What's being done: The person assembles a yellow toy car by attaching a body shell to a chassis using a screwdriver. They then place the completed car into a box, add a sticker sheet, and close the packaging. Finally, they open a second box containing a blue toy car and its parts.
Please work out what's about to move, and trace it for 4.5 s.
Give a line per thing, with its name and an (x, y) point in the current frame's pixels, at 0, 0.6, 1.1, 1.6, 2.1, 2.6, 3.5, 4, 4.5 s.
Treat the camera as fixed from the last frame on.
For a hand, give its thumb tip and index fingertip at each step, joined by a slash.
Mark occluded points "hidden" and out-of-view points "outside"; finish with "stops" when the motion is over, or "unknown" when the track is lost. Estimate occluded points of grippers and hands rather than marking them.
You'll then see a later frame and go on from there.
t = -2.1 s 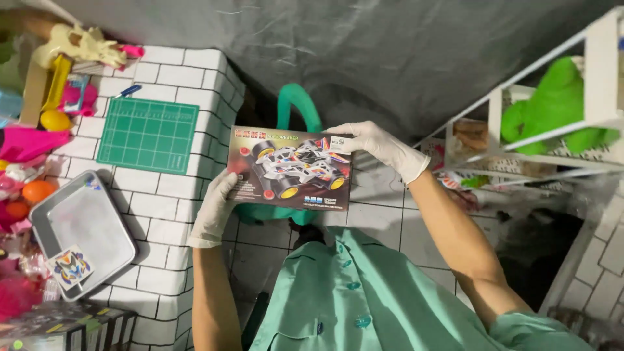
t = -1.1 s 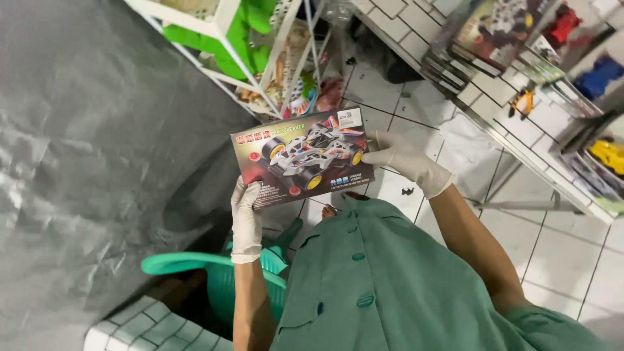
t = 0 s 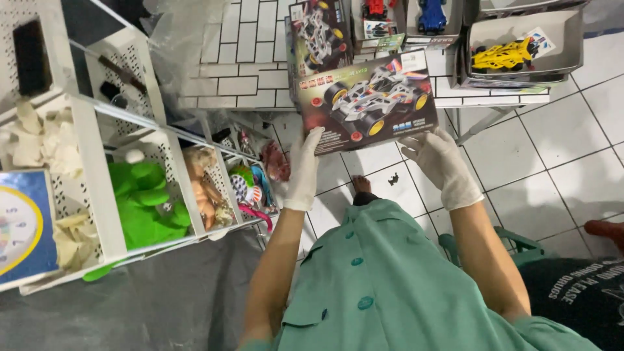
toy car box with white racer picture: (368, 102) (430, 14) outside outside outside outside hidden hidden hidden
left hand: (325, 127)/(309, 118) (369, 61)/(358, 62) (312, 100)/(319, 97) (287, 106)/(293, 100) (281, 122)/(286, 116) (277, 177)/(267, 165) outside/(245, 339) outside outside
right hand: (426, 133)/(415, 118) (440, 50)/(441, 53) (423, 16)/(424, 23) (421, 18)/(422, 28) (429, 19)/(432, 33) (411, 84)/(421, 79) (314, 210)/(318, 204) (275, 285)/(270, 269) (294, 300)/(267, 287)

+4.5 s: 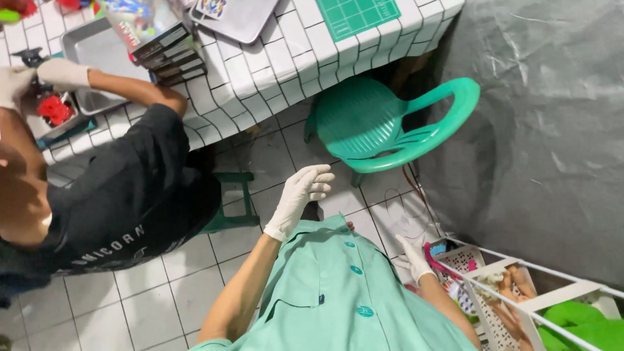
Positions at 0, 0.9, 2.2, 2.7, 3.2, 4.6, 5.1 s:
box lid with blue racer picture: (139, 20) (139, 20) (143, 13) (133, 21) hidden outside outside
green plastic chair: (385, 125) (385, 125) (404, 128) (419, 126) hidden hidden hidden
left hand: (316, 169)/(328, 166) (189, 43)/(198, 47) (151, 21)/(155, 39) (163, 34)/(160, 45) unknown
right hand: (395, 233)/(424, 235) (482, 156)/(472, 155) (455, 87)/(480, 87) (470, 79)/(484, 84) (474, 51)/(485, 53) (434, 56)/(443, 50) outside

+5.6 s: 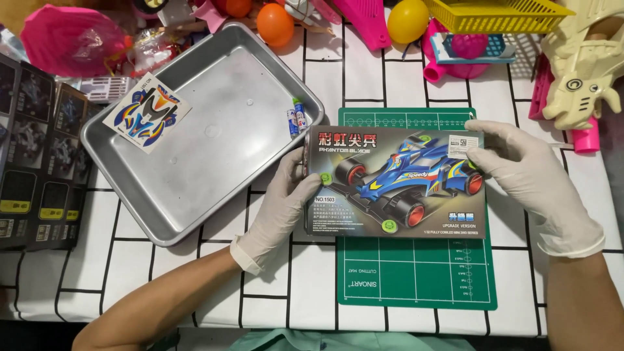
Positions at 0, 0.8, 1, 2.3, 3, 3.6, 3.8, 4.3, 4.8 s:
box lid with blue racer picture: (397, 182) (400, 194) (400, 195) (397, 188) stops
left hand: (317, 175)/(315, 149) (328, 197)/(312, 171) (324, 194)/(311, 169) (322, 187)/(310, 160) (322, 184)/(315, 160) (323, 184)/(311, 162) (321, 184)/(310, 163) (321, 185)/(313, 163) (322, 189)/(313, 158)
right hand: (470, 151)/(466, 128) (467, 156)/(458, 139) (467, 156)/(460, 139) (465, 152)/(463, 134) (469, 164)/(462, 143) (467, 165)/(464, 141) (467, 165)/(464, 139) (471, 165)/(468, 138) (473, 164)/(466, 139)

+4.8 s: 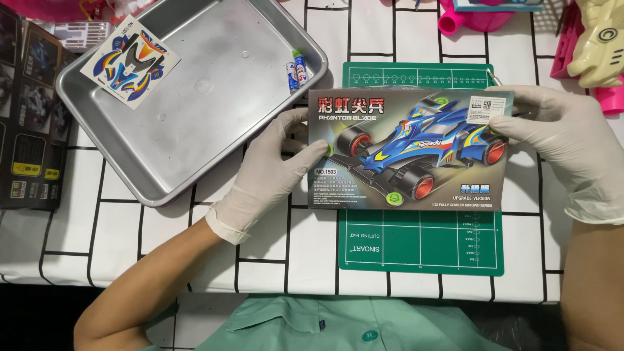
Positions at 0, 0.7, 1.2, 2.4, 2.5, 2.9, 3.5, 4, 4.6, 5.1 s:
box lid with blue racer picture: (409, 149) (410, 149) (410, 149) (418, 145) (417, 142) (409, 108) (415, 78) outside outside hidden
left hand: (324, 146)/(314, 114) (325, 147)/(315, 109) (323, 144)/(315, 104) (311, 136)/(311, 103) (305, 133)/(307, 101) (280, 123)/(279, 88) (280, 125)/(274, 83) (312, 130)/(292, 83) (315, 140)/(310, 102) (311, 140)/(326, 113)
right hand: (489, 121)/(483, 95) (494, 119)/(486, 100) (498, 118)/(489, 98) (542, 98)/(522, 79) (553, 101)/(525, 71) (539, 149)/(513, 78) (512, 137)/(511, 99) outside outside outside

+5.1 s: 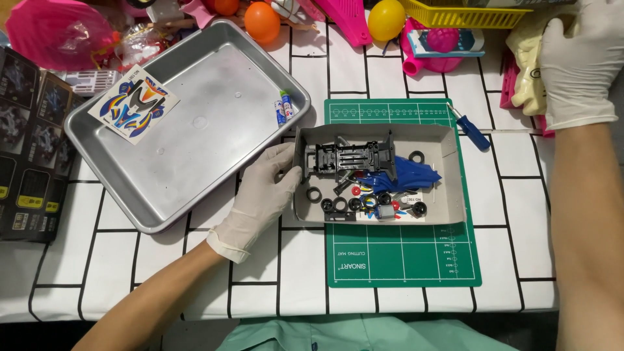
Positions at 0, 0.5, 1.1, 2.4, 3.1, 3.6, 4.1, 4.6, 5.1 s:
grey cardboard box base: (378, 175) (377, 174) (383, 177) (161, 86) (144, 97) (161, 97) (202, 100) (165, 101) (106, 98)
black toy car chassis: (349, 158) (353, 156) (358, 163) (163, 89) (193, 89) (239, 121) stops
blue toy car body shell: (402, 175) (403, 177) (406, 180) (193, 45) (192, 59) (220, 97) (233, 106) stops
colorful car sticker sheet: (390, 206) (389, 205) (393, 210) (223, 86) (198, 83) (179, 82) (196, 90) (212, 97) (209, 96)
bunch of small wheels and car parts: (356, 204) (356, 203) (358, 208) (184, 124) (160, 138) (215, 146) stops
left hand: (296, 171)/(309, 147) (298, 168)/(292, 135) (320, 168)/(317, 146) (109, 102)/(70, 73) (119, 122)/(50, 87) (149, 130)/(98, 97) (171, 137)/(159, 111) (165, 120)/(132, 145) (80, 120)/outside
right hand: (568, 21)/(577, 31) (486, 108)/(479, 105) (450, 140)/(448, 128) (436, 136)/(426, 134) stops

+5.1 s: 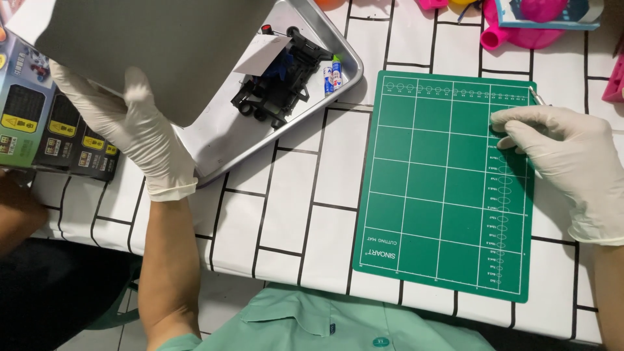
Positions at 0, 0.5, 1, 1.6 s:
grey cardboard box base: (156, 44) (286, 48) (410, 62) outside
left hand: (135, 68)/(59, 45) (202, 60)/(185, 15) (305, 63)/(317, 49) (365, 132)/(374, 102)
right hand: (508, 123)/(495, 118) (519, 125)/(531, 79) (519, 117)/(525, 105) outside

